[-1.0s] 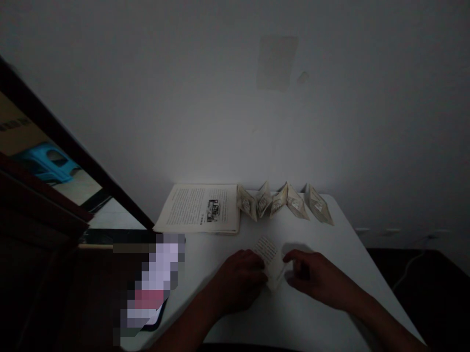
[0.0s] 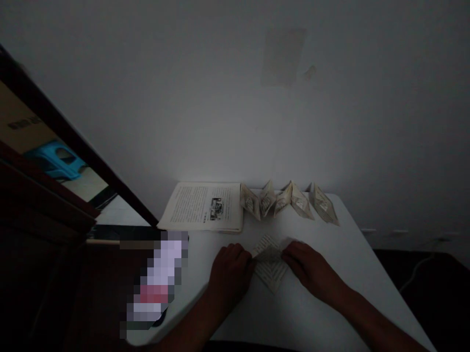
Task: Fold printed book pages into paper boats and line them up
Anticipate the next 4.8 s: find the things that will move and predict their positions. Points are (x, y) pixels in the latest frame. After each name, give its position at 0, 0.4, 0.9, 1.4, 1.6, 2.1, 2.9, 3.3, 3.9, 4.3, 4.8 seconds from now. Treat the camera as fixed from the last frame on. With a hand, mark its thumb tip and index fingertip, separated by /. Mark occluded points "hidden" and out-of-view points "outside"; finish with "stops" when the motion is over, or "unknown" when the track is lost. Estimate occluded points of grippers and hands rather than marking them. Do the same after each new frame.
left hand: (252, 262)/(250, 265) (249, 254)/(248, 260) (252, 253)/(246, 257) (250, 256)/(242, 258) (256, 256)/(248, 252) (269, 256)/(251, 247) (248, 259)/(238, 258) (248, 259)/(238, 260) (245, 257)/(242, 252) (252, 274)/(270, 262) (259, 265)/(264, 262)
right hand: (285, 257)/(284, 264) (283, 251)/(283, 258) (282, 250)/(283, 255) (282, 251)/(284, 256) (282, 251)/(283, 256) (275, 256)/(283, 256) (275, 256)/(283, 256) (289, 256)/(290, 258) (286, 259)/(286, 255) (289, 252)/(290, 252) (298, 236)/(281, 249)

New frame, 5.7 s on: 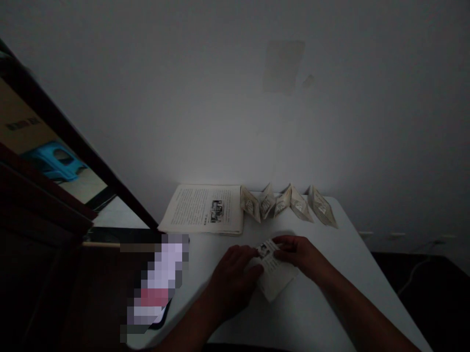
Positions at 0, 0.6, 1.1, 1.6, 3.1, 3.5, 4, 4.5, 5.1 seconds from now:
folded printed book page: (273, 268) (271, 268) (268, 258) (267, 257) (272, 253) (281, 241) (270, 229) (270, 240) (269, 246)
left hand: (252, 273)/(261, 270) (259, 279)/(261, 279) (250, 266)/(253, 271) (249, 259)/(252, 260) (262, 260)/(269, 255) (277, 250)/(274, 254) (271, 232)/(266, 243) (272, 235)/(267, 250) (268, 232)/(258, 246)
right hand: (274, 253)/(269, 243) (291, 289)/(282, 280) (288, 271)/(285, 275) (285, 260)/(283, 267) (287, 264)/(277, 255) (283, 242)/(286, 245) (282, 235)/(283, 246) (282, 237)/(281, 244) (279, 242)/(281, 251)

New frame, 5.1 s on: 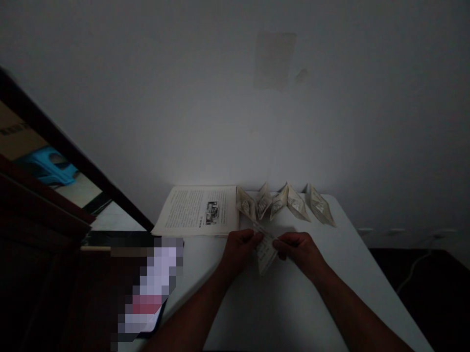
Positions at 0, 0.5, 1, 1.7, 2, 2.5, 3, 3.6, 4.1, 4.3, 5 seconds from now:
folded printed book page: (264, 248) (264, 253) (269, 237) (272, 231) (272, 230) (264, 233) (260, 249) (260, 255) (262, 259) (265, 248) (269, 239)
left hand: (263, 234)/(253, 248) (258, 228)/(261, 236) (269, 243)/(268, 252) (274, 246)/(270, 254) (274, 248)/(273, 257) (276, 247)/(277, 256) (263, 234)/(252, 249) (268, 241)/(265, 247) (255, 228)/(261, 246) (256, 230)/(269, 234) (266, 238)/(270, 244)
right hand: (274, 244)/(277, 253) (273, 246)/(275, 254) (281, 237)/(280, 242) (284, 234)/(283, 239) (284, 234)/(283, 240) (276, 239)/(276, 247) (271, 246)/(270, 251) (271, 251)/(269, 254) (271, 250)/(271, 255) (275, 246)/(274, 246) (269, 253)/(274, 235)

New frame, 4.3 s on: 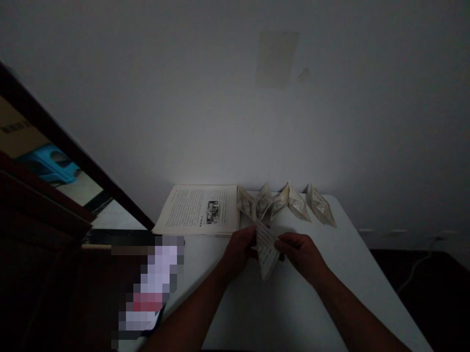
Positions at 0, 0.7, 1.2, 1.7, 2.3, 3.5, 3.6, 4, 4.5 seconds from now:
folded printed book page: (266, 247) (269, 239) (265, 240) (274, 240) (279, 244) (255, 243) (258, 244) (265, 240) (267, 249)
left hand: (257, 229)/(269, 233) (266, 238)/(271, 244) (266, 250)/(266, 224) (266, 253)/(276, 229) (274, 255)/(272, 232) (251, 230)/(247, 242) (251, 230)/(246, 242) (259, 233)/(256, 240) (267, 243)/(272, 251)
right hand: (276, 246)/(274, 246) (269, 252)/(274, 235) (271, 253)/(268, 235) (280, 238)/(277, 232) (279, 245)/(272, 237) (270, 268)/(271, 243) (269, 266)/(274, 234) (276, 245)/(275, 242) (279, 247)/(276, 247)

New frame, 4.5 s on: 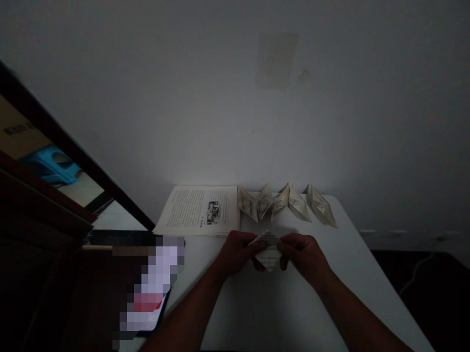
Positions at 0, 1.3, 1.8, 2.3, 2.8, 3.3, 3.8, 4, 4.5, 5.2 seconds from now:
folded printed book page: (268, 249) (269, 246) (269, 251) (269, 247) (268, 244) (272, 240) (271, 241) (270, 241) stops
left hand: (268, 243)/(273, 251) (268, 243)/(268, 240) (270, 242)/(271, 254) (272, 242)/(269, 256) (271, 241)/(269, 257) (270, 242)/(267, 264) (269, 243)/(263, 262) (269, 242)/(264, 260) (263, 239)/(264, 237) (264, 244)/(259, 224)
right hand: (280, 247)/(277, 248) (280, 247)/(282, 248) (278, 245)/(276, 251) (277, 245)/(275, 248) (279, 241)/(277, 244) (281, 240)/(279, 243) (279, 241)/(276, 245) (280, 239)/(276, 241) stops

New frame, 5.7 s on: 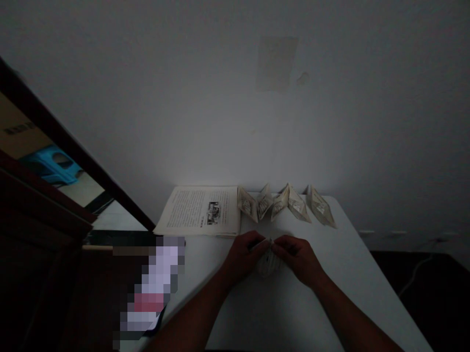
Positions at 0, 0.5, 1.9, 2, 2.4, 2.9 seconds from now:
folded printed book page: (268, 258) (268, 258) (271, 230) (271, 229) (268, 233) (271, 235)
left hand: (268, 243)/(266, 251) (267, 241)/(264, 251) (241, 226)/(244, 223) (242, 227)/(245, 224) (257, 245)/(256, 229) (264, 246)/(272, 242)
right hand: (273, 248)/(271, 251) (274, 248)/(271, 252) (303, 231)/(302, 227) (302, 231)/(301, 227) (292, 237)/(291, 230) (289, 240)/(288, 234)

